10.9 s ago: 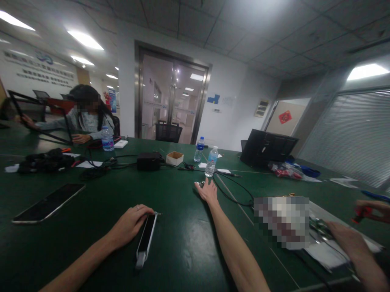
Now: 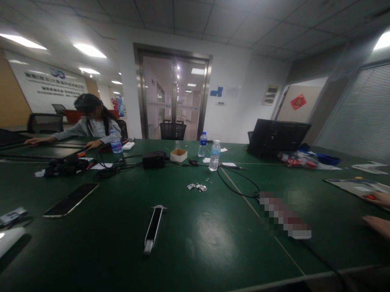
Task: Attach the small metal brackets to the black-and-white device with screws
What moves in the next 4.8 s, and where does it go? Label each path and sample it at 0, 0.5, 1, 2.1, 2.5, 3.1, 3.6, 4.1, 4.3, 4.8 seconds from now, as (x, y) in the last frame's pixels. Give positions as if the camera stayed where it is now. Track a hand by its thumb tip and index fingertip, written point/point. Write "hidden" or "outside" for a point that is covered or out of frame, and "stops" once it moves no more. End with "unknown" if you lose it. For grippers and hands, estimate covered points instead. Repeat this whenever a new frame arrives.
black-and-white elongated device: (154, 228) (154, 228) (154, 228) (158, 228) (158, 229) (159, 228) (161, 229) (161, 230) (161, 230) (164, 230)
bunch of small metal brackets: (197, 187) (197, 187) (195, 188) (187, 206) (184, 207) stops

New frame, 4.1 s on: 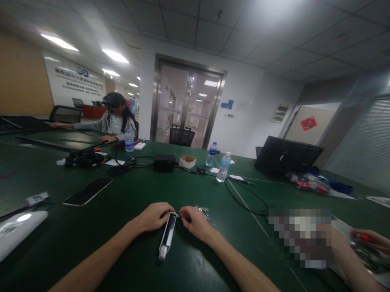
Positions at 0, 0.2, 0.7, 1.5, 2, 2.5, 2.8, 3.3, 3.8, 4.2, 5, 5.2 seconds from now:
right hand: (184, 220)/(178, 215) (183, 220)/(178, 216) (182, 220)/(179, 214) (183, 220)/(178, 216) (182, 219)/(178, 214) (209, 206)/(205, 205) (205, 208)/(201, 208) (204, 210)/(203, 211) (206, 211)/(207, 211) (206, 213)/(206, 213) (184, 218)/(183, 218) (184, 218)/(184, 217)

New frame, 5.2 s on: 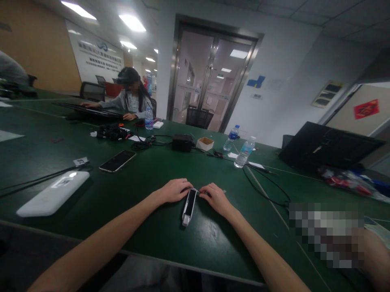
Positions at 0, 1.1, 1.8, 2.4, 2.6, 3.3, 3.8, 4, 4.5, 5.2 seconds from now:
right hand: (200, 194)/(199, 193) (218, 187)/(213, 185) (220, 188)/(219, 190) (221, 191)/(221, 193) (221, 190)/(222, 193) (219, 192)/(222, 197) (211, 192)/(211, 192) (204, 194)/(204, 195) (200, 194)/(198, 192) (212, 191)/(209, 190)

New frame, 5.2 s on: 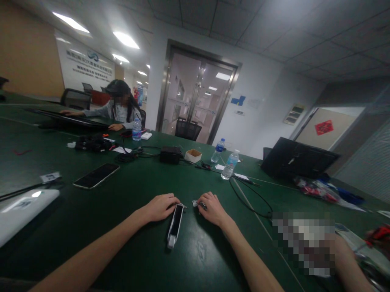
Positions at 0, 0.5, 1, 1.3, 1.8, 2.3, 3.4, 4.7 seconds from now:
right hand: (200, 207)/(197, 206) (210, 197)/(209, 198) (203, 203)/(202, 204) (201, 202)/(201, 204) (190, 209)/(190, 211) (190, 211)/(189, 210) (187, 209)/(186, 209) (216, 206)/(211, 205)

